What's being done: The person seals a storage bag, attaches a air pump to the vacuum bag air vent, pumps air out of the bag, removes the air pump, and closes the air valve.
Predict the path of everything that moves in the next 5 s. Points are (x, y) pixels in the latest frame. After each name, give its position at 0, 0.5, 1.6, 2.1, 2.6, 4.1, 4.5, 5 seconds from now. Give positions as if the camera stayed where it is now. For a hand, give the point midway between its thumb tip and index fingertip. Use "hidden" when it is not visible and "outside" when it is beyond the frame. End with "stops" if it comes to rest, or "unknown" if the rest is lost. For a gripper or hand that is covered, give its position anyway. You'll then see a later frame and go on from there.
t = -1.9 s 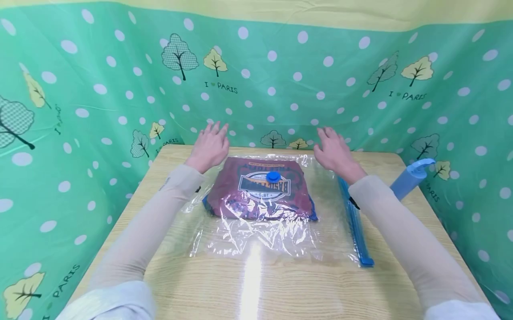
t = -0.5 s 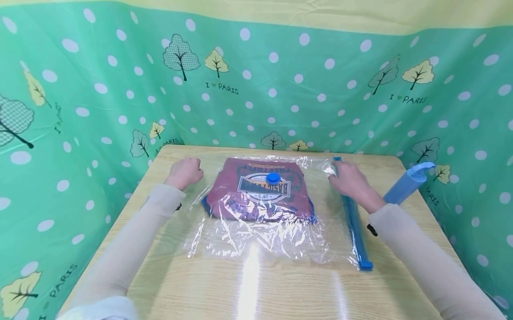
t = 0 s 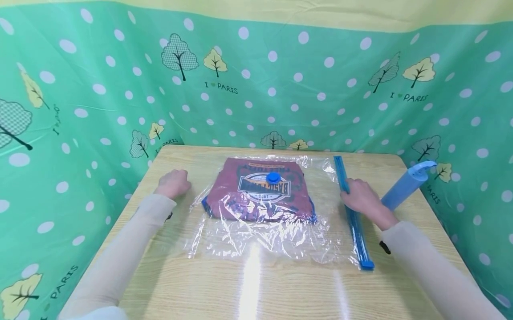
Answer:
clear vacuum storage bag with folded maroon shirt: (270, 203) (270, 203) (271, 203) (270, 203) (268, 202) (264, 201) (261, 199) (260, 200)
small blue zipper slider clip: (367, 265) (367, 265) (367, 265) (367, 265) (365, 264) (360, 263) (356, 260) (355, 260)
left hand: (179, 181) (179, 181) (178, 185) (178, 186) (176, 185) (170, 188) (167, 188) (165, 190)
right hand: (344, 185) (353, 196) (354, 204) (353, 204) (353, 207) (352, 213) (347, 212) (347, 213)

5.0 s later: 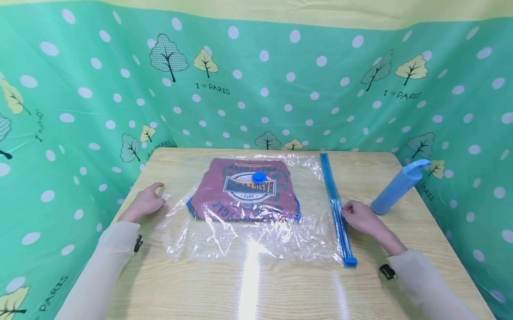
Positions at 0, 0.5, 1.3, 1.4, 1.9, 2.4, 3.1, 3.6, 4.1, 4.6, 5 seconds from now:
clear vacuum storage bag with folded maroon shirt: (254, 202) (252, 201) (249, 201) (249, 202) (244, 200) (238, 199) (232, 198) (227, 198) stops
small blue zipper slider clip: (350, 260) (347, 260) (344, 260) (344, 260) (337, 258) (331, 257) (322, 255) (316, 254) stops
left hand: (157, 194) (154, 196) (150, 198) (149, 199) (143, 198) (138, 197) (131, 198) (126, 196) stops
right hand: (342, 213) (338, 213) (335, 213) (334, 213) (329, 213) (322, 211) (315, 210) (311, 209) (308, 209) (309, 218) (311, 228)

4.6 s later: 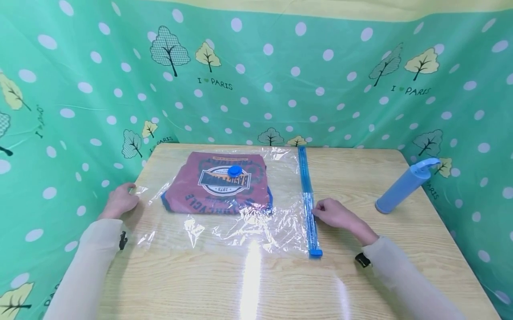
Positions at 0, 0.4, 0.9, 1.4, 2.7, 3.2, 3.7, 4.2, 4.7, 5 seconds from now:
small blue zipper slider clip: (316, 252) (316, 252) (316, 252) (316, 252) (311, 229) (305, 218) (303, 204) (298, 200) (299, 195) (299, 194)
left hand: (125, 193) (127, 193) (162, 181) (216, 185) (304, 239) (303, 223) (295, 209) (289, 204) stops
right hand: (312, 216) (314, 226) (315, 228) (313, 227) (309, 203) (305, 196) (305, 195) (294, 202) (292, 200) (290, 199)

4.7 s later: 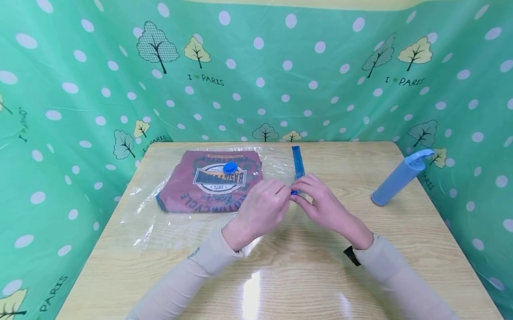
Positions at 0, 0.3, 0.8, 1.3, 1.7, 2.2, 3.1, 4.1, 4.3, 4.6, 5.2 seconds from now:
small blue zipper slider clip: (294, 192) (294, 191) (294, 191) (294, 191) (295, 189) (296, 186) (295, 184) (297, 180) (296, 179) (297, 177) (297, 174)
right hand: (287, 197) (285, 195) (287, 195) (287, 195) (286, 194) (290, 189) (289, 188) (291, 182) (290, 182) (291, 180) (292, 176)

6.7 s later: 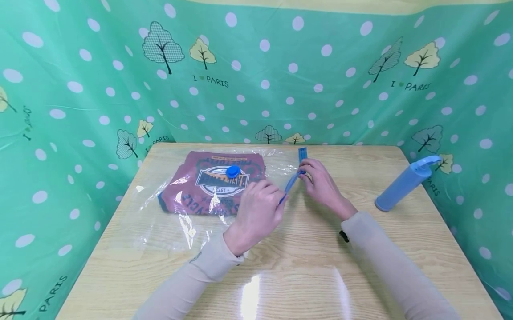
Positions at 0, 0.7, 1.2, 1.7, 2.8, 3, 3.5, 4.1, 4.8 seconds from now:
small blue zipper slider clip: (302, 172) (305, 166) (307, 162) (307, 158) stops
left hand: (284, 198) (285, 195) (285, 196) (283, 197) (282, 198) (281, 195) (287, 190) (303, 200) (313, 219)
right hand: (298, 174) (300, 168) (302, 165) (303, 160) (306, 158) (305, 157) (310, 157) (309, 171) (311, 179)

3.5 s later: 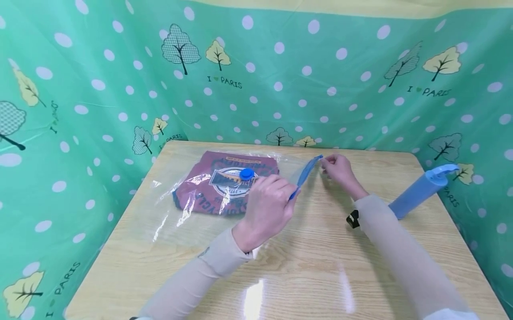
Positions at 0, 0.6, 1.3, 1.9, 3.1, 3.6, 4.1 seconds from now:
clear vacuum storage bag with folded maroon shirt: (236, 194) (239, 194) (241, 196) (242, 197) (242, 197) (243, 197) (247, 198)
left hand: (296, 192) (313, 203) (322, 222) (313, 236) (168, 177) (163, 180) (157, 180)
right hand: (321, 160) (320, 174) (321, 183) (324, 189) (325, 198) (325, 199) (330, 199)

